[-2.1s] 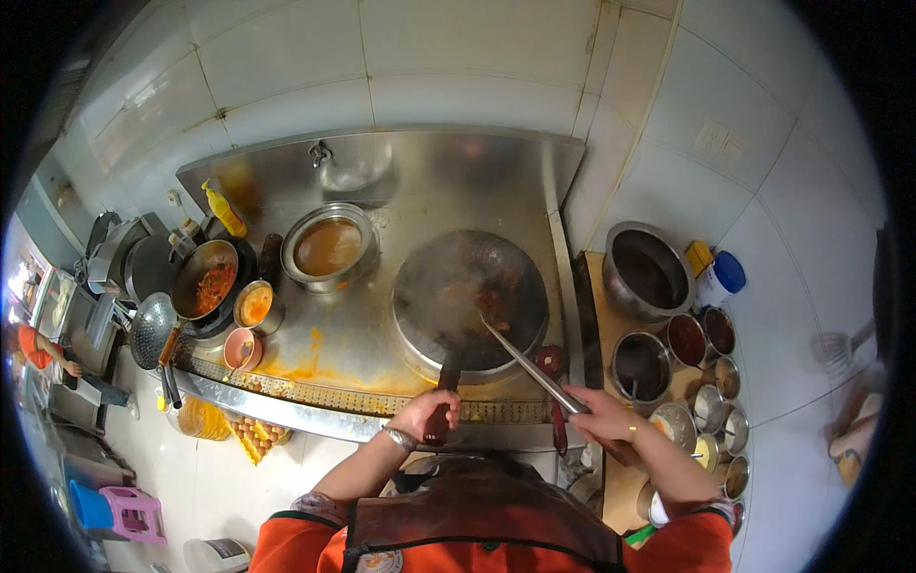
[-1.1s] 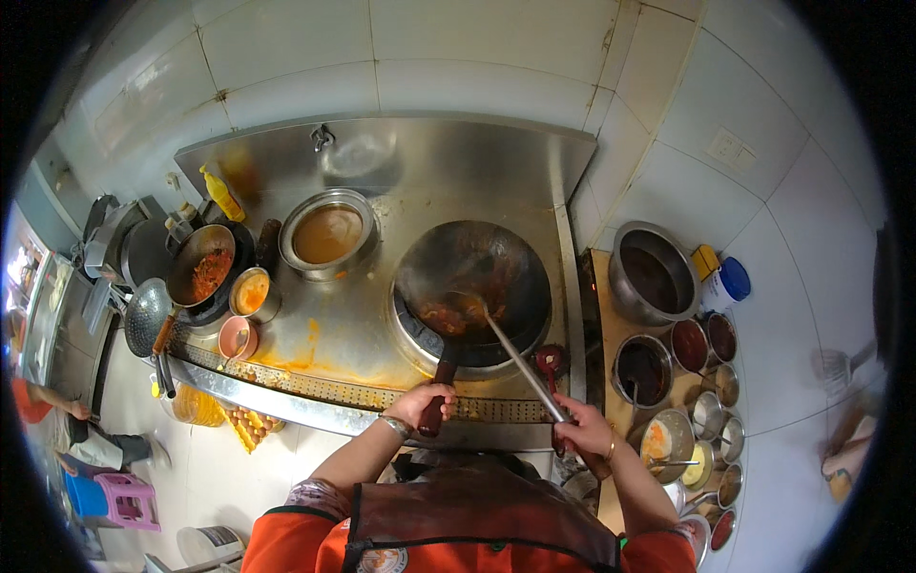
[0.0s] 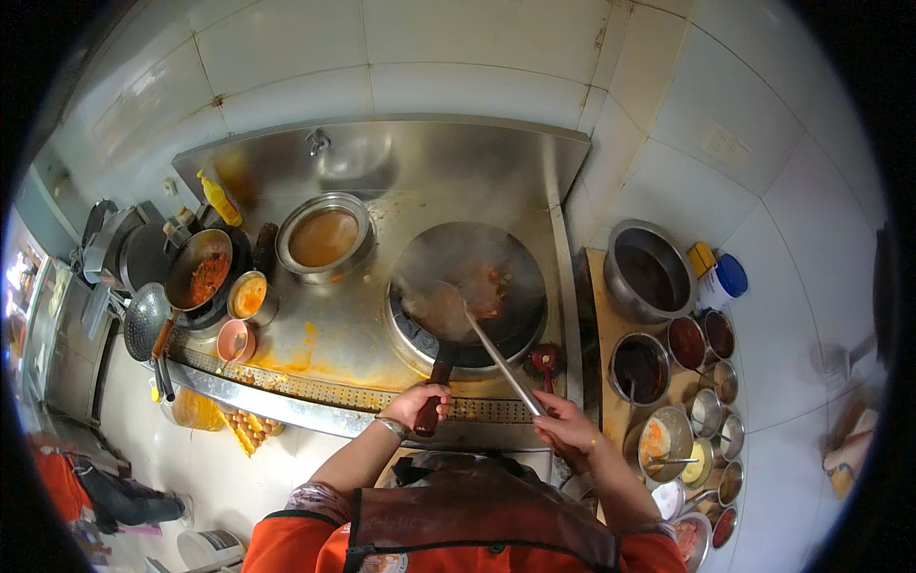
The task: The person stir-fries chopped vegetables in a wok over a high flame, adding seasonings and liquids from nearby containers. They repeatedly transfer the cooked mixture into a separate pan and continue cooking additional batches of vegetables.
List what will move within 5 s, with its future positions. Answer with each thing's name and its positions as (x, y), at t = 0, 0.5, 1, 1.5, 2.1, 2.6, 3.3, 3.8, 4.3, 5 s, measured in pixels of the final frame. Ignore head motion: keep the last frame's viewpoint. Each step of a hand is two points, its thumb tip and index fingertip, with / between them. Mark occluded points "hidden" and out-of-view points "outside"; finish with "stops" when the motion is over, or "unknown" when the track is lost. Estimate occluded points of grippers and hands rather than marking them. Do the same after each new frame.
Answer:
long-handled steel ladle: (495, 357) (482, 350) (524, 357) (528, 359) (524, 371) (526, 372) (518, 308) (401, 273) (330, 266) (499, 324)
left hand: (446, 389)/(444, 392) (447, 388)/(443, 393) (434, 427)/(429, 437) (421, 439)/(413, 450) (436, 412)/(430, 420) (437, 419)/(432, 424) (448, 387)/(449, 390) (346, 461)/(351, 454) (313, 478)/(318, 474) (349, 420)/(354, 413)
right hand: (537, 421)/(533, 391) (513, 410)/(511, 381) (574, 436)/(567, 398) (581, 438)/(572, 398) (581, 443)/(571, 404) (584, 442)/(575, 404) (568, 393)/(565, 358) (439, 315)/(434, 310) (355, 277)/(344, 280) (500, 385)/(507, 366)

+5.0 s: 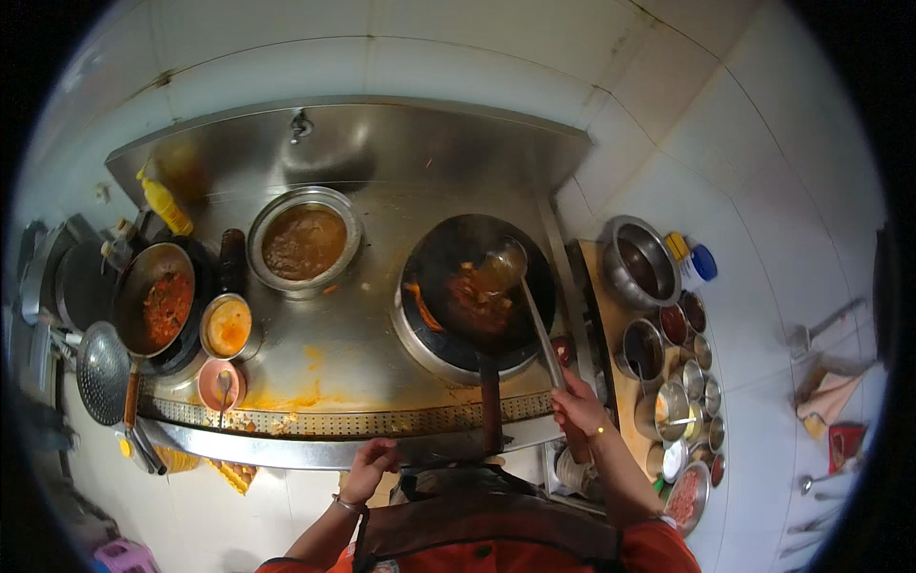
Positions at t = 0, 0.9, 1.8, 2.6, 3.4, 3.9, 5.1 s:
long-handled steel ladle: (541, 332) (599, 317) (644, 397) (626, 409) (656, 403) (626, 409) (646, 415)
small metal seasoning spoon: hidden (728, 395) (703, 392) (700, 365) (716, 422) (695, 428) (707, 408)
left hand: (394, 455)/(396, 446) (574, 446)/(573, 433) (622, 485)/(616, 471) (590, 479)/(581, 464) (623, 460)/(621, 450) (577, 469)/(580, 454) (610, 463)/(609, 448)
right hand: (554, 391)/(552, 371) (607, 413)/(611, 386) (699, 394)/(693, 394) (702, 370)/(698, 370) (709, 440)/(710, 435) (701, 437)/(696, 437) (716, 419)/(712, 420)

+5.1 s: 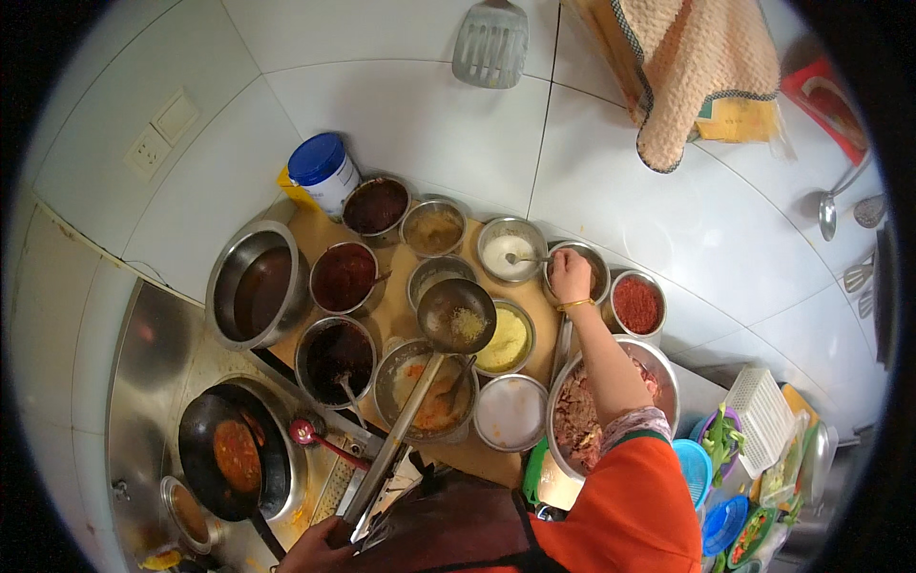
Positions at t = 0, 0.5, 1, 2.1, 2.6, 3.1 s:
long-handled steel ladle: (406, 413) (406, 393) (386, 438) (258, 407) (263, 438) (258, 519)
small metal seasoning spoon: (525, 259) (558, 279) (527, 391) (518, 349) (518, 349) hidden
left hand: (353, 549)/(349, 529) (356, 527)/(352, 512) (329, 560)/(326, 545) (340, 535)/(330, 516) (336, 570)/(330, 561) outside
right hand: (558, 252)/(557, 254) (601, 284)/(594, 284) (566, 398)/(562, 394) (317, 461)/(309, 454) (315, 464)/(321, 456) (284, 525)/(283, 533)

